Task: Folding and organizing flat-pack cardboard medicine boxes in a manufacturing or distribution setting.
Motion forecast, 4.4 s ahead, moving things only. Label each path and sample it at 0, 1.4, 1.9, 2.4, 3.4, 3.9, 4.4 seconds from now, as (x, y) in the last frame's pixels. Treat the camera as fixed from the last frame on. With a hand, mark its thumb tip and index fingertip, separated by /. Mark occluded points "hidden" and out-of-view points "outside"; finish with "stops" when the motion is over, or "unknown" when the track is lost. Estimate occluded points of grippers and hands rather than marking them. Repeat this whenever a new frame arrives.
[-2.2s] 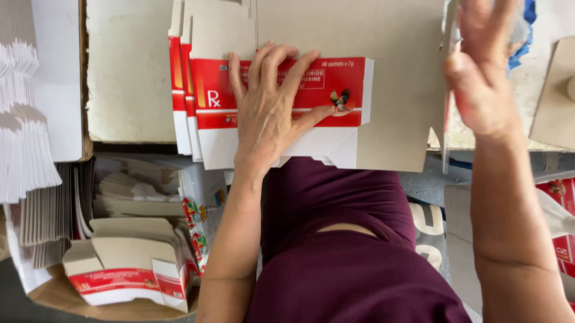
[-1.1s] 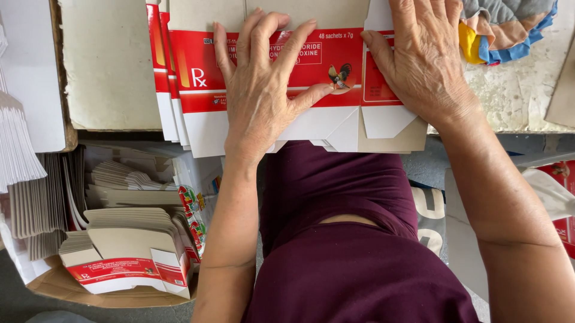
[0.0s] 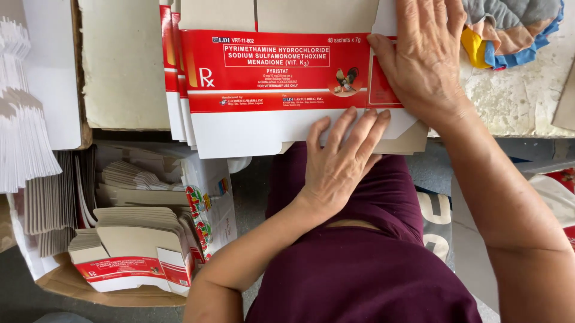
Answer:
red and white medicine carton: (310, 67) (325, 35) hidden hidden hidden hidden hidden
red and white medicine carton: hidden hidden (346, 48) (311, 38) (329, 59) (329, 58) (353, 47)
left hand: (380, 151)/(385, 113) (375, 144)/(390, 111) (370, 136)/(370, 113) (274, 170)/(265, 163) (285, 68)/(229, 15) (290, 66)/(231, 16) (353, 70)/(344, 16)

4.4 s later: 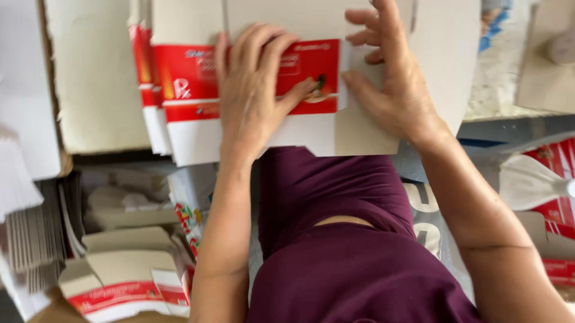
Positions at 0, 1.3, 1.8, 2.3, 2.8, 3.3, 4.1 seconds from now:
red and white medicine carton: (305, 63) (314, 57) (299, 58) (302, 59) (302, 61) (304, 62) (285, 67)
right hand: (355, 74)/outside (462, 64)/(450, 49) (381, 81)/(345, 85) (382, 70)/(344, 74) (387, 70)/(348, 71) (393, 100)/(352, 107) (353, 45)/(364, 7)

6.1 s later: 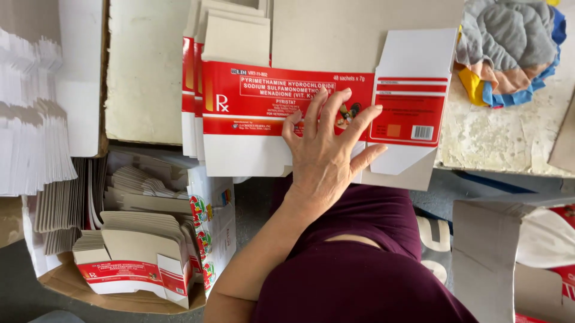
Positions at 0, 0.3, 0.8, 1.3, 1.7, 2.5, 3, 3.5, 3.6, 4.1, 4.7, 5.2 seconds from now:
red and white medicine carton: (332, 85) (332, 82) (226, 170) (226, 170) (226, 170) hidden hidden hidden hidden hidden hidden hidden
red and white medicine carton: hidden hidden (327, 82) (331, 91) (296, 98) (317, 99) (321, 94) (357, 89) (346, 88) (361, 76) (347, 83) (337, 87)
left hand: (387, 151)/(374, 111) (384, 151)/(374, 112) (360, 150)/(359, 121) (309, 184)/(282, 129) (206, 144)/(199, 119) (268, 79)/(230, 46) (278, 80)/(240, 40) (353, 112)/(331, 55) (353, 109)/(329, 53) (361, 108)/(338, 52) (357, 105)/(336, 47) (352, 107)/(331, 50)

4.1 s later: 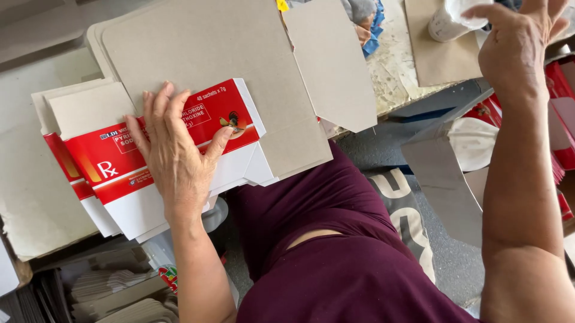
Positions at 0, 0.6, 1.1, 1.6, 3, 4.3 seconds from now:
red and white medicine carton: (220, 103) (212, 115) (206, 121) (208, 122) stops
right hand: (508, 37)/(478, 25) (411, 55)/(407, 34) (283, 120)/(247, 125) (285, 115)/(254, 131) (290, 105)/(253, 122) unknown

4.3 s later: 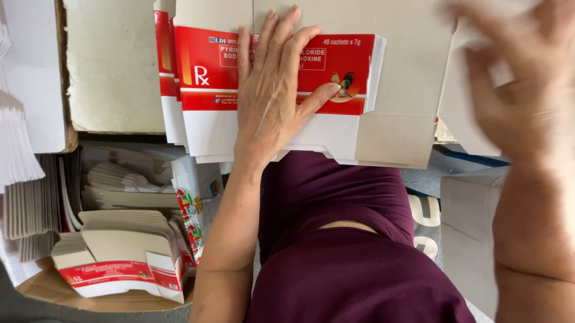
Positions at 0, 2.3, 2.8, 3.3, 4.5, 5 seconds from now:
red and white medicine carton: (323, 72) (339, 60) (336, 66) (333, 71) (314, 78) (315, 77)
left hand: (340, 89)/(316, 31) (350, 81)/(323, 22) (343, 85)/(321, 27) (340, 85)/(318, 32) (346, 82)/(315, 27) (348, 81)/(317, 24)

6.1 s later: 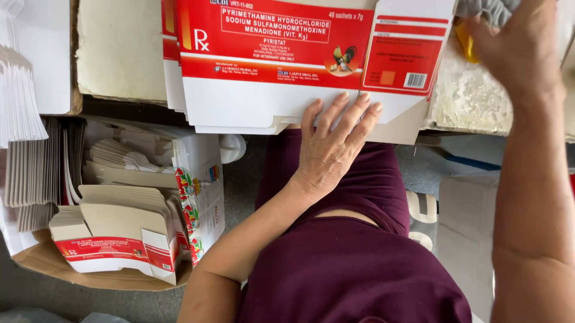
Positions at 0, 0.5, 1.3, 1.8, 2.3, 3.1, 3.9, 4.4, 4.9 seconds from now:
stack of folded medicine cartons: (172, 54) (172, 54) (172, 54) (172, 54) (314, 59) (327, 56) (346, 32) (362, 7) (335, 14)
multicolored cloth pad: (494, 16) (479, 8) outside (451, 34) (519, 99) stops
left hand: (369, 126)/(377, 107) (367, 136)/(379, 103) (371, 143)/(384, 101) (369, 145)/(384, 100) (252, 58)/outside (215, 41)/(211, 16) (235, 112)/outside (255, 90)/(191, 26) (235, 78)/(209, 42)
right hand: (468, 23)/(469, 3) (463, 62)/(460, 26) (391, 41)/outside outside (420, 61)/(524, 11) (428, 67)/(541, 7) unknown

